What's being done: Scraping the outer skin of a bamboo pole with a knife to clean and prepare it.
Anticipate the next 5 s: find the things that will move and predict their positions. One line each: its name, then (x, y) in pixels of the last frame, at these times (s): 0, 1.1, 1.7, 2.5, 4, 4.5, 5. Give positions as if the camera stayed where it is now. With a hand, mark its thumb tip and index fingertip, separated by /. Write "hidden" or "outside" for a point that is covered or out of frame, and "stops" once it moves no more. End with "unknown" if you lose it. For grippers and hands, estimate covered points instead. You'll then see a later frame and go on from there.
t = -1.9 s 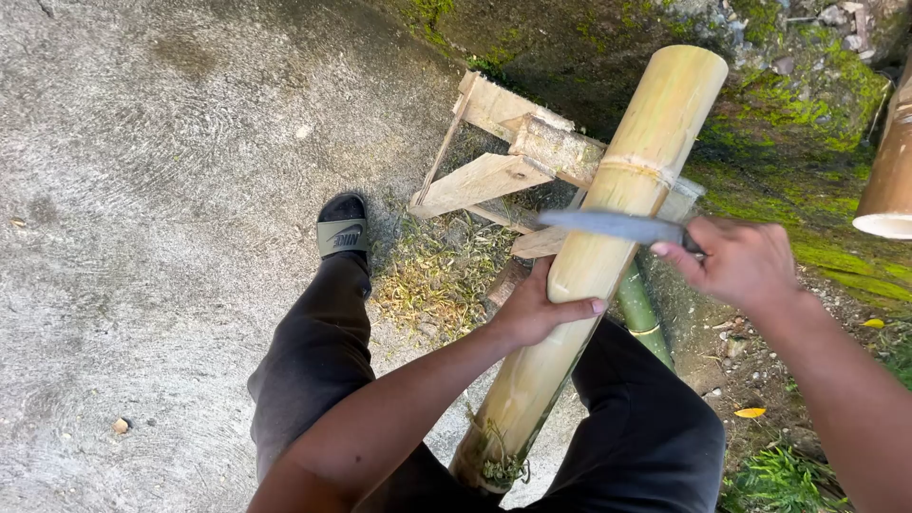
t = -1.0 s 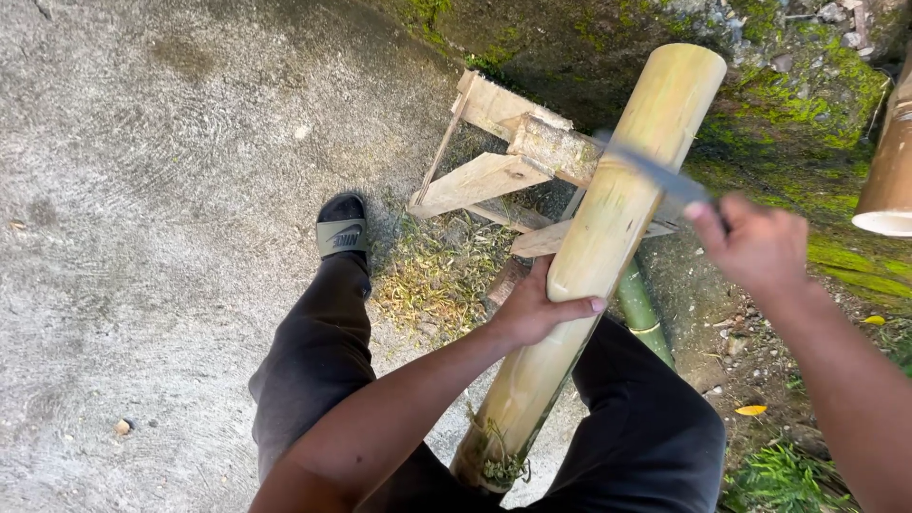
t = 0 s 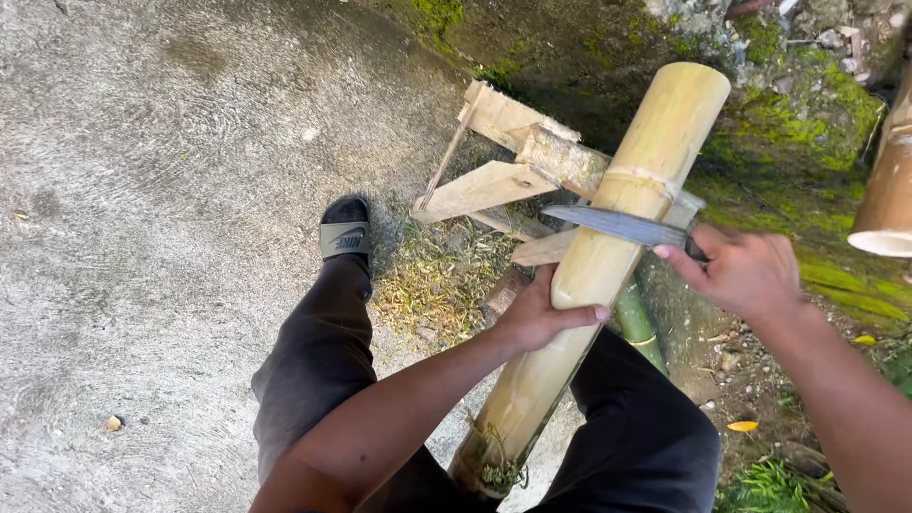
partly scraped bamboo pole: (591, 278) (595, 283) (595, 280) (606, 305) (615, 355) (627, 301) (609, 230)
knife with dark wooden handle: (644, 232) (653, 218) (682, 162) (692, 332) (692, 365) (678, 324) (662, 243)
left hand: (605, 315)/(567, 271) (609, 319)/(572, 274) (609, 316)/(572, 267) (608, 286)/(581, 272) (628, 409)/(549, 350) (711, 257)/(747, 193) (637, 223)/(605, 172)
right hand: (661, 254)/(706, 256) (671, 239)/(716, 244) (703, 196)/(744, 226) (650, 335)/(639, 346) (680, 353)/(660, 370) (664, 311)/(647, 322) (635, 253)/(624, 250)

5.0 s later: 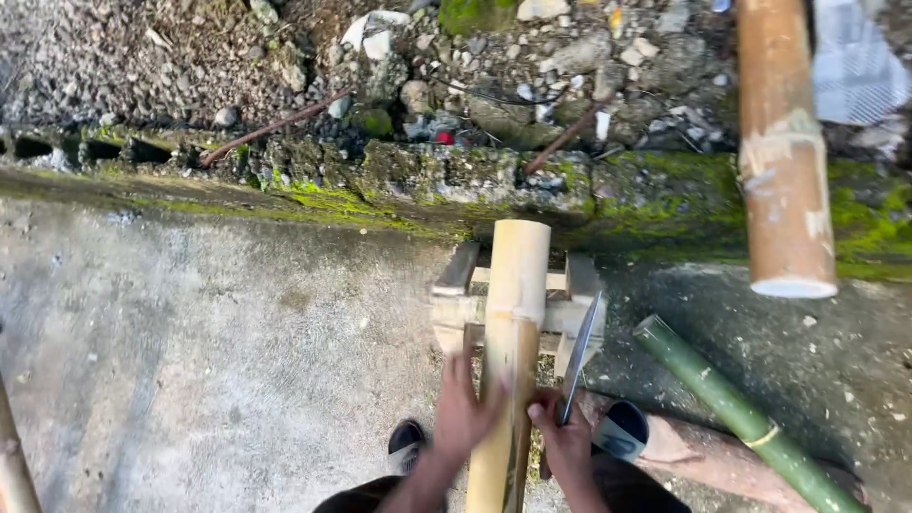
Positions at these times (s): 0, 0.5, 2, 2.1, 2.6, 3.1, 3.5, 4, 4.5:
partly scraped bamboo pole: (506, 385) (504, 417) (538, 439) (542, 437) (548, 443) (559, 433) (553, 451) (551, 437) (520, 468)
knife with dark wooden handle: (571, 385) (552, 387) outside outside outside outside outside outside outside
left hand: (507, 378)/(465, 341) (482, 485)/(490, 443) outside/(470, 494) outside/(468, 498) outside/(469, 474) outside/(498, 488) outside/(501, 476) outside/(497, 492) outside
right hand: (534, 403)/(536, 400) (495, 422)/(517, 417) outside outside outside outside outside outside outside

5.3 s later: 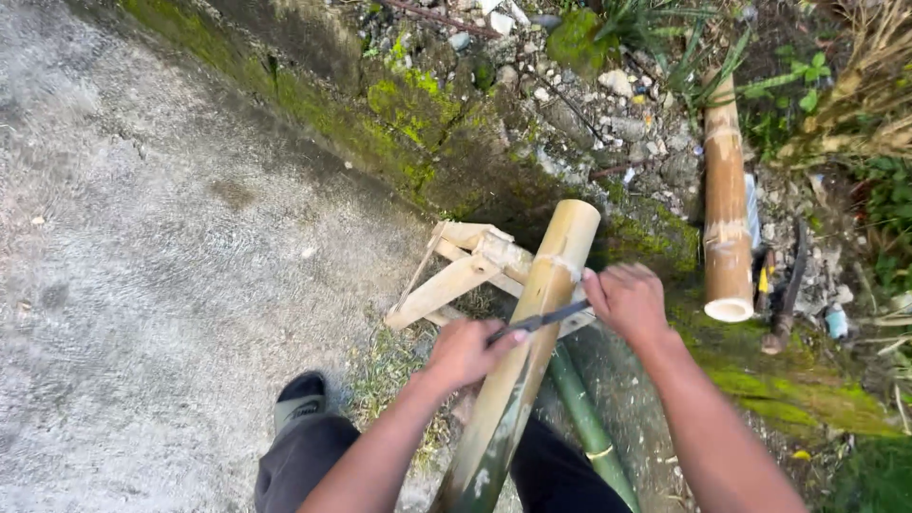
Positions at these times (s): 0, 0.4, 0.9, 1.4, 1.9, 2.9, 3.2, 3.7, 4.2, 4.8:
knife with dark wooden handle: (530, 323) (539, 228) (530, 227) (530, 224) (529, 227) (525, 246) (524, 257) (522, 264) (506, 297) (504, 337)
left hand: (526, 334)/(509, 333) (543, 209)/(507, 222) (521, 195)/(504, 223) (518, 196)/(505, 221) (517, 199)/(506, 222) (514, 218)/(497, 243) (512, 229)/(495, 254) (511, 236)/(494, 260) (496, 266)/(476, 293) (507, 313)/(470, 337)
right hand: (587, 264)/(606, 284) (585, 208)/(593, 230) (581, 204)/(586, 227) (578, 202)/(583, 223) (577, 204)/(583, 226) (572, 226)/(578, 250) (571, 237)/(578, 261) (570, 245)/(576, 268) (556, 273)/(562, 304) (546, 321)/(556, 350)

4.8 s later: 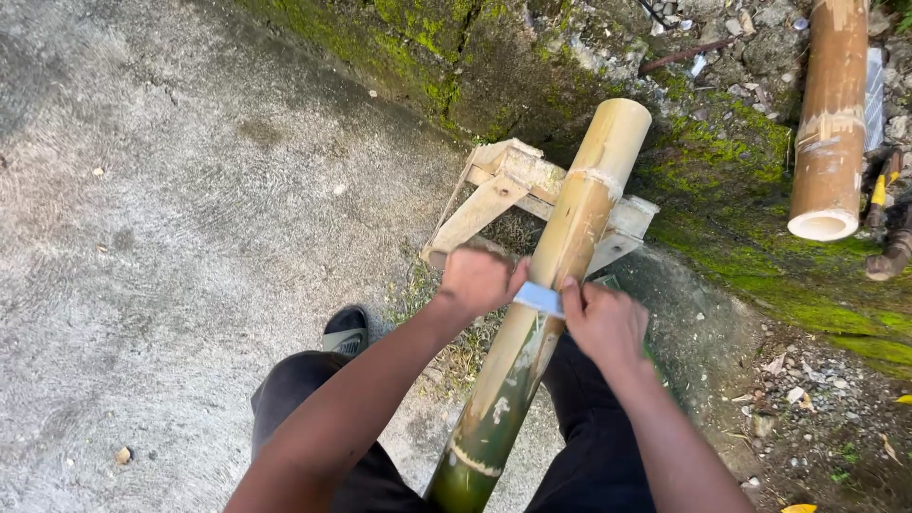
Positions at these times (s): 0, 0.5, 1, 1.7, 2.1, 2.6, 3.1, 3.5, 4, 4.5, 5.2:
knife with dark wooden handle: (524, 292) (580, 168) (588, 166) (587, 169) (578, 192) (564, 219) (556, 228) (546, 252) (521, 299) (513, 319) (501, 367)
left hand: (528, 267)/(488, 291) (592, 137)/(558, 166) (597, 130)/(568, 161) (590, 135)/(566, 167) (582, 160)/(557, 189) (566, 188)/(539, 219) (558, 201)/(529, 234) (547, 225)/(517, 252) (521, 269)/(495, 297) (516, 291)/(487, 318) (500, 336)/(477, 355)
right hand: (570, 277)/(582, 308) (632, 151)/(635, 180) (649, 152)/(646, 177) (647, 154)/(645, 179) (633, 176)/(632, 205) (615, 198)/(616, 232) (608, 208)/(607, 242) (594, 234)/(598, 260) (567, 282)/(571, 306) (560, 303)/(563, 326) (547, 352)/(552, 373)

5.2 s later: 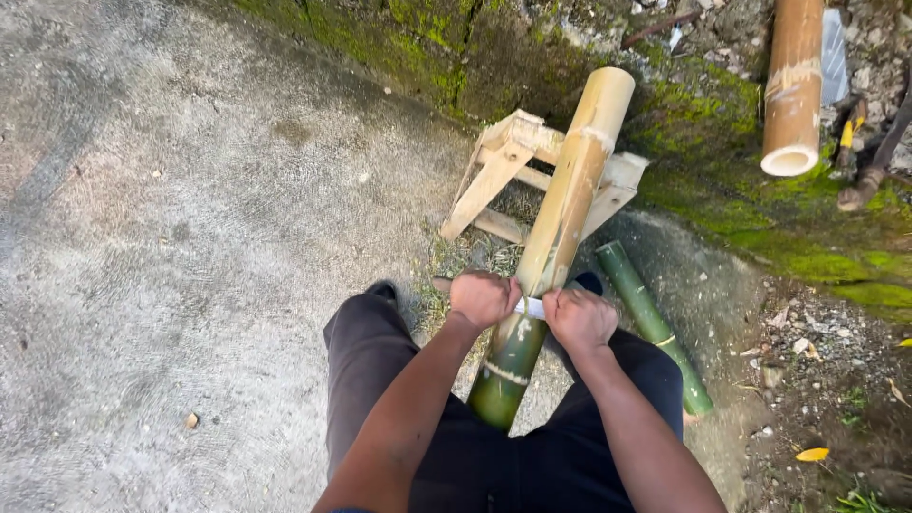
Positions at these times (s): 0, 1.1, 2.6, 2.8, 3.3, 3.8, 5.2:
knife with dark wooden handle: (519, 305) (515, 332) (554, 132) (551, 129) (550, 135) (552, 157) (548, 176)
left hand: (516, 278)/(497, 299) (514, 303)/(492, 321) (562, 104)/(535, 135) (556, 100)/(533, 132) (544, 106)/(532, 140) (542, 130)/(530, 161) (542, 147)/(529, 179)
right hand: (558, 287)/(564, 306) (552, 317)/(558, 335) (595, 102)/(602, 128) (595, 97)/(600, 122) (595, 105)/(598, 125) (591, 130)/(596, 148) (590, 151)/(593, 167)

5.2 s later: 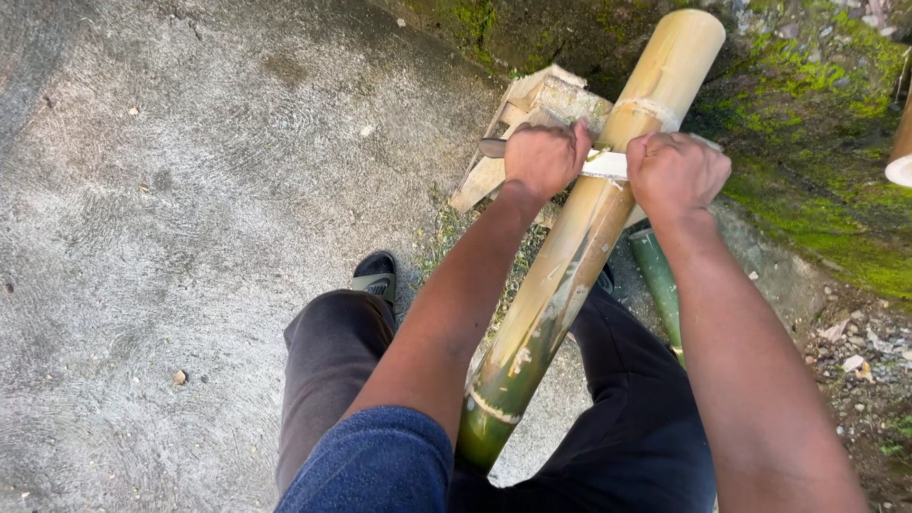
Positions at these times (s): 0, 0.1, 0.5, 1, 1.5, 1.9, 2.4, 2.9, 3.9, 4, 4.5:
knife with dark wooden handle: (587, 162) (586, 169) (578, 186) (562, 223) (548, 242) (509, 309) (545, 258) (570, 210) (556, 270) (552, 279) (531, 328)
left hand: (585, 123)/(562, 162) (583, 130)/(560, 166) (575, 149)/(552, 183) (559, 187)/(534, 221) (547, 208)/(522, 240) (508, 278)/(482, 305) (553, 228)/(517, 249) (579, 181)/(540, 213) (564, 240)/(534, 264) (560, 248)/(529, 272) (539, 301)/(508, 318)
right hand: (651, 136)/(651, 157) (647, 138)/(648, 161) (639, 159)/(639, 189) (621, 199)/(623, 222) (606, 222)/(607, 240) (561, 295)/(564, 321) (580, 278)/(595, 271) (601, 225)/(618, 223) (588, 286)/(604, 284) (584, 296)/(599, 293) (560, 347)/(573, 346)

